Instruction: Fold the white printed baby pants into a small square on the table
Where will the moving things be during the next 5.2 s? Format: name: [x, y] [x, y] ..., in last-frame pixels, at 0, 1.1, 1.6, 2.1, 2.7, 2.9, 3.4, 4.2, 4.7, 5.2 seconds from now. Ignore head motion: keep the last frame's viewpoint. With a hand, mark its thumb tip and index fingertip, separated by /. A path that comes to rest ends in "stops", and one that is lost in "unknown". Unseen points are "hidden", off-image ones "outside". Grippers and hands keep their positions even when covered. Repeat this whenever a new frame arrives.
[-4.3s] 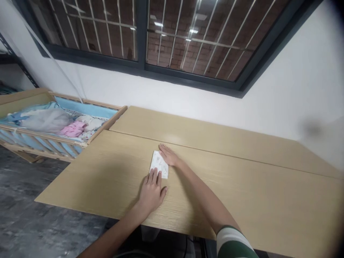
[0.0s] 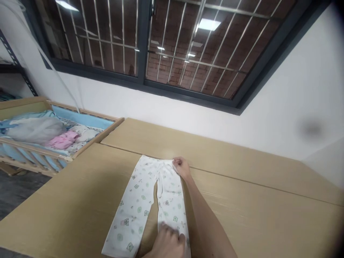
white printed baby pants: [153, 197] [142, 202] [137, 203] [130, 201] [130, 201] [130, 201] [135, 203] [143, 201] [147, 193] [145, 192]
right hand: [174, 161]/[174, 161] [156, 151]/[158, 150] [142, 155]/[142, 154] [111, 237]/[104, 211] [140, 161]/[141, 152] [141, 161]/[141, 151] outside/[129, 242] [156, 178]/[154, 181] [149, 181]/[149, 171] [134, 195]/[130, 182]

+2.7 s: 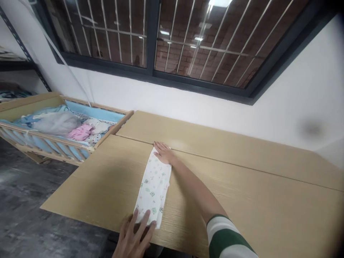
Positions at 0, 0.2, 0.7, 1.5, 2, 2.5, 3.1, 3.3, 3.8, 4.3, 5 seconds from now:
white printed baby pants: [154, 186] [154, 186] [157, 185] [163, 184] [165, 179] [163, 177] [163, 177] [163, 177] [165, 177] [166, 172] [165, 174]
left hand: [152, 236]/[155, 222] [151, 233]/[155, 220] [140, 230]/[147, 213] [157, 166]/[158, 162] [164, 185]/[161, 172] [164, 210]/[161, 193] [148, 194]/[155, 191] [148, 191]/[153, 189] [156, 173]/[154, 165] [170, 179]/[166, 163] [163, 187]/[161, 170]
right hand: [154, 151]/[154, 143] [155, 151]/[155, 143] [158, 243]/[154, 215] [174, 166]/[171, 168] [166, 168]/[165, 160] [153, 180]/[148, 169] [164, 174]/[161, 167] [168, 204]/[166, 181] [174, 174]/[173, 174] [166, 180]/[165, 165] [169, 189]/[171, 169]

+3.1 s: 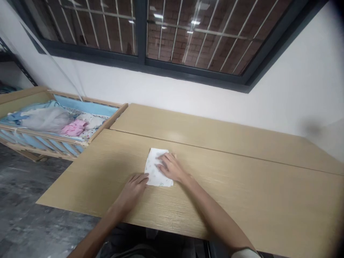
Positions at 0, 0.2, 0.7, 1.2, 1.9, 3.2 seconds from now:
left hand: [144, 184]/[151, 181] [144, 181]/[149, 180] [151, 164]/[150, 156] [165, 169]/[161, 154] [158, 177]/[157, 161] [166, 197]/[163, 184]
right hand: [159, 165]/[157, 158] [163, 192]/[161, 171] [169, 165]/[168, 164] [161, 170]/[160, 156] [165, 179]/[166, 160] [150, 188]/[142, 174]

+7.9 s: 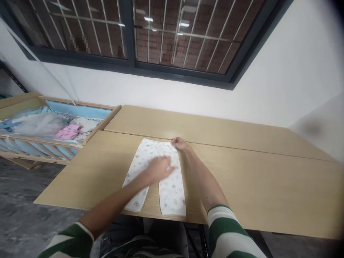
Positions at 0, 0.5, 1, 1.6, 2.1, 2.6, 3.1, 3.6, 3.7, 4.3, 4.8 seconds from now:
white printed baby pants: [157, 172] [154, 171] [143, 173] [144, 173] [144, 173] [144, 173] [149, 181] [152, 166] [153, 164] [152, 160] [152, 160]
left hand: [175, 166]/[169, 166] [185, 212]/[180, 209] [141, 196]/[138, 208] [127, 214]/[132, 199] [135, 227]/[133, 204] [142, 218]/[146, 202] [127, 221]/[140, 218] [144, 150]/[146, 150] [147, 145]/[149, 146] [151, 186]/[147, 178] [142, 180]/[146, 176]
right hand: [171, 143]/[174, 142] [171, 144]/[173, 141] [151, 134]/[154, 133] [114, 171]/[111, 158] [136, 162]/[133, 153] [148, 146]/[146, 138] [157, 222]/[146, 216] [160, 153]/[160, 148] [160, 148]/[161, 145] [143, 179]/[135, 169] [154, 154]/[150, 145]

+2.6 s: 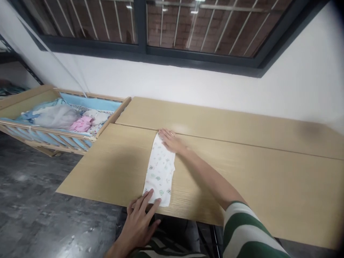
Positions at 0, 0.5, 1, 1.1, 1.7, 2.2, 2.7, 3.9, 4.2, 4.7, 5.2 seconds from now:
white printed baby pants: [160, 171] [162, 179] [166, 164] [166, 161] [166, 158] [166, 158] [169, 152] [168, 149] [171, 147] [169, 153] [171, 150]
left hand: [156, 216]/[160, 200] [142, 218]/[154, 216] [158, 147]/[159, 147] [160, 141]/[162, 142] [165, 184]/[160, 175] [155, 177]/[158, 173] [157, 153]/[157, 152] [165, 154]/[165, 143] [164, 150]/[166, 143] [164, 157]/[161, 150] [178, 174]/[173, 164]
right hand: [161, 142]/[158, 133] [173, 223]/[161, 216] [174, 151]/[175, 145] [174, 145]/[175, 141] [156, 176]/[148, 166] [167, 150]/[163, 141] [176, 157]/[172, 156] [173, 154]/[173, 141] [174, 150]/[172, 141] [170, 141]/[173, 139] [162, 160]/[155, 153]

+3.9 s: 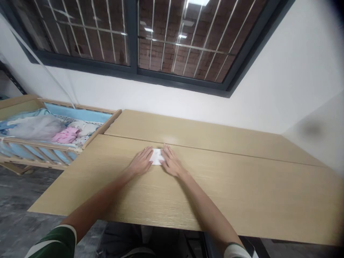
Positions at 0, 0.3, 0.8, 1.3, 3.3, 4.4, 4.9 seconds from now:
left hand: [153, 161]/[153, 151] [152, 158]/[155, 152] [152, 165]/[149, 159] [165, 181]/[161, 172] unknown
right hand: [161, 161]/[161, 149] [162, 158]/[160, 150] [158, 150]/[161, 147] [150, 168]/[144, 161] unknown

